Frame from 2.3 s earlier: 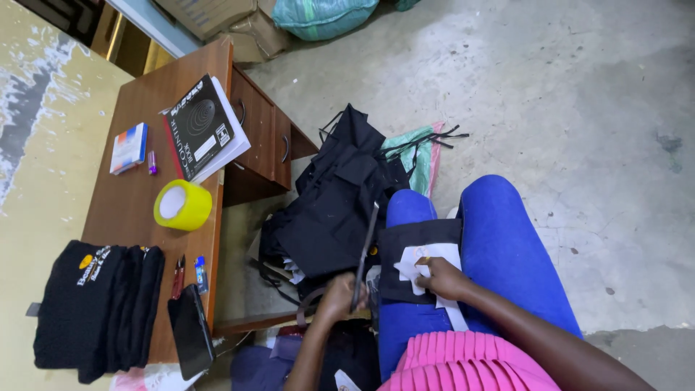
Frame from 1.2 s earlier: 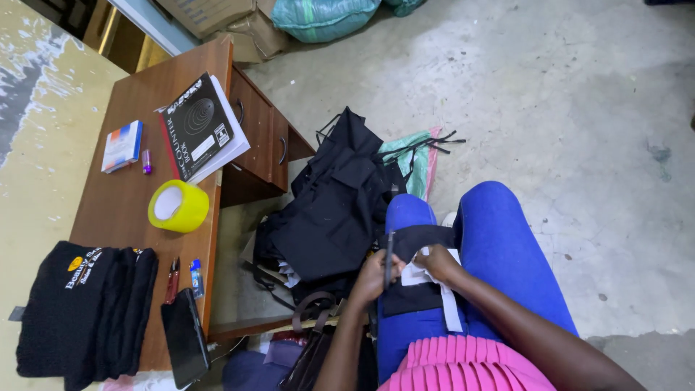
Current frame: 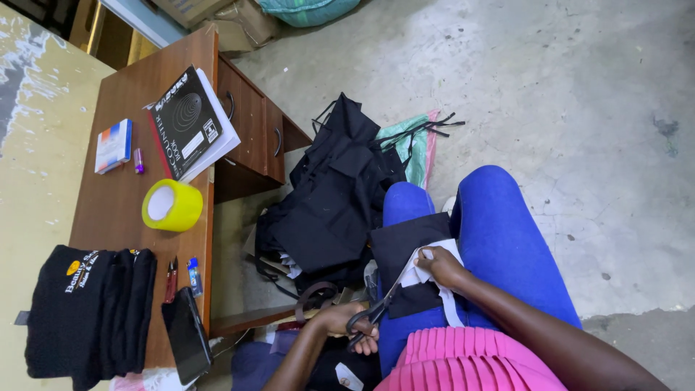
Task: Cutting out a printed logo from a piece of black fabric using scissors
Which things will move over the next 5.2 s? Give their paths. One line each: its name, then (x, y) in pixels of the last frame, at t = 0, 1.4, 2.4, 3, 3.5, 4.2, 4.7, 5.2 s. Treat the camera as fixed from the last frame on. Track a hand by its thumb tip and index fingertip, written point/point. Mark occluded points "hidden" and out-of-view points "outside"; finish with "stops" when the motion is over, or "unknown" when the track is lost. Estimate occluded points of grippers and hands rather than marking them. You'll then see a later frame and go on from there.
large scissors with dark handles: (384, 301) (479, 240) (395, 218) (380, 259) (392, 312) (404, 293) (397, 284) (357, 223)
black fabric piece with white-backed logo: (413, 264) (426, 277) (419, 267) (416, 262) (408, 261) (412, 255) (409, 254) (409, 260)
bunch of white backing scraps: (446, 295) (497, 292) (453, 296) (449, 290) (443, 294) stops
left hand: (377, 335)/(375, 345) (448, 246)/(444, 239) (403, 251)/(400, 248) (390, 290)/(387, 305) (390, 351)/(395, 359) (405, 321)/(410, 330) (401, 303)/(406, 313) (376, 248)/(374, 245)
right hand: (414, 260)/(428, 266) (477, 271)/(482, 274) (405, 261)/(409, 259) (414, 253)/(414, 258) (414, 248)/(419, 261) (411, 252)/(420, 268) (408, 257)/(419, 270) (411, 259)/(410, 261)

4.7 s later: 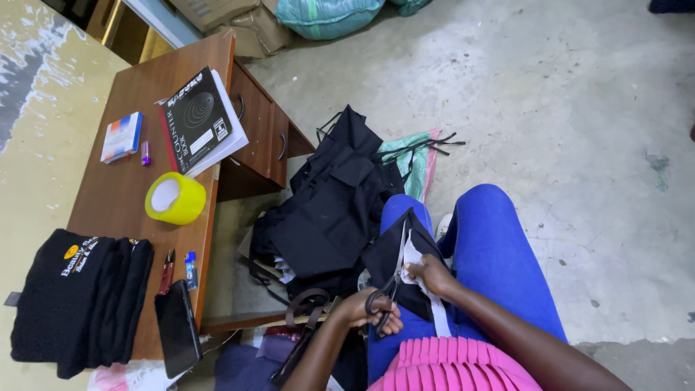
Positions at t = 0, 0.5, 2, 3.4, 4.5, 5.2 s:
large scissors with dark handles: (391, 289) (356, 226) (408, 242) (371, 277) (149, 289) (143, 299)
black fabric piece with white-backed logo: (405, 261) (404, 268) (410, 284) (411, 284) (405, 285) (413, 283)
bunch of white backing scraps: (435, 303) (435, 303) (438, 301) (435, 304) (431, 290) (454, 260)
left hand: (394, 308)/(398, 318) (372, 252)/(371, 250) (400, 259)/(394, 261) (374, 308)/(372, 314) (149, 318)/(143, 324) (403, 289)/(385, 272)
right hand: (403, 264)/(414, 278) (406, 267)/(405, 269) (402, 263)/(405, 270) (411, 277)/(414, 280) (419, 263)/(421, 267) (473, 235)/(472, 238)

